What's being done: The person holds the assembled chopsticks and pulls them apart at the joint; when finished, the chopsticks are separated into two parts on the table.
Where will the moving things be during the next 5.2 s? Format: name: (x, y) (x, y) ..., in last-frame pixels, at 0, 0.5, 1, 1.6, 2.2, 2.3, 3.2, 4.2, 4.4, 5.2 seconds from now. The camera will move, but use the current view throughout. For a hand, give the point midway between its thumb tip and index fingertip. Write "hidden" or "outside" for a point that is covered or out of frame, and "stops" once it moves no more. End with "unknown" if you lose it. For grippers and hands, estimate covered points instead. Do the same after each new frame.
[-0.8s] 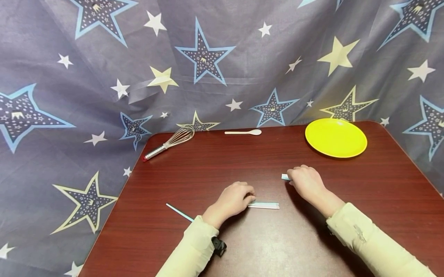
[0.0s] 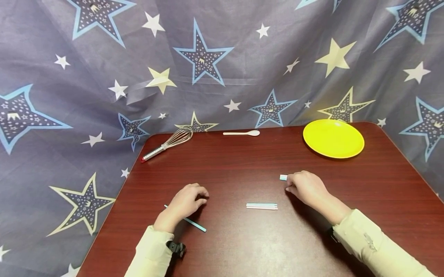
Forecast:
light blue chopstick tip half: (167, 207) (167, 207) (177, 213) (181, 214) (194, 205) (199, 203) (244, 199) (255, 198) stops
light blue chopstick handle half: (196, 224) (196, 224) (195, 224) (200, 218) (218, 207) (222, 205) (267, 201) (270, 198) (271, 199) (275, 198)
left hand: (203, 198) (181, 204) (178, 213) (179, 212) (197, 202) (201, 201) (244, 198) (256, 197) stops
right hand: (284, 188) (284, 189) (284, 189) (283, 190) (282, 190) (281, 190) (261, 195) (265, 199) stops

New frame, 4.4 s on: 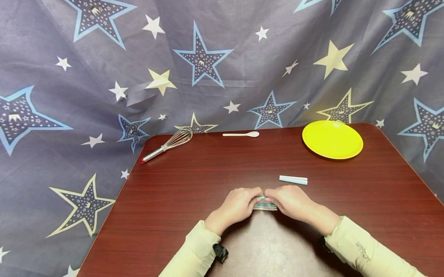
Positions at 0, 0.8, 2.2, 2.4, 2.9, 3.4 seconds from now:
light blue chopstick handle half: (271, 199) (275, 198) (288, 187) stops
right hand: (265, 200) (267, 197) (286, 187) (288, 186) stops

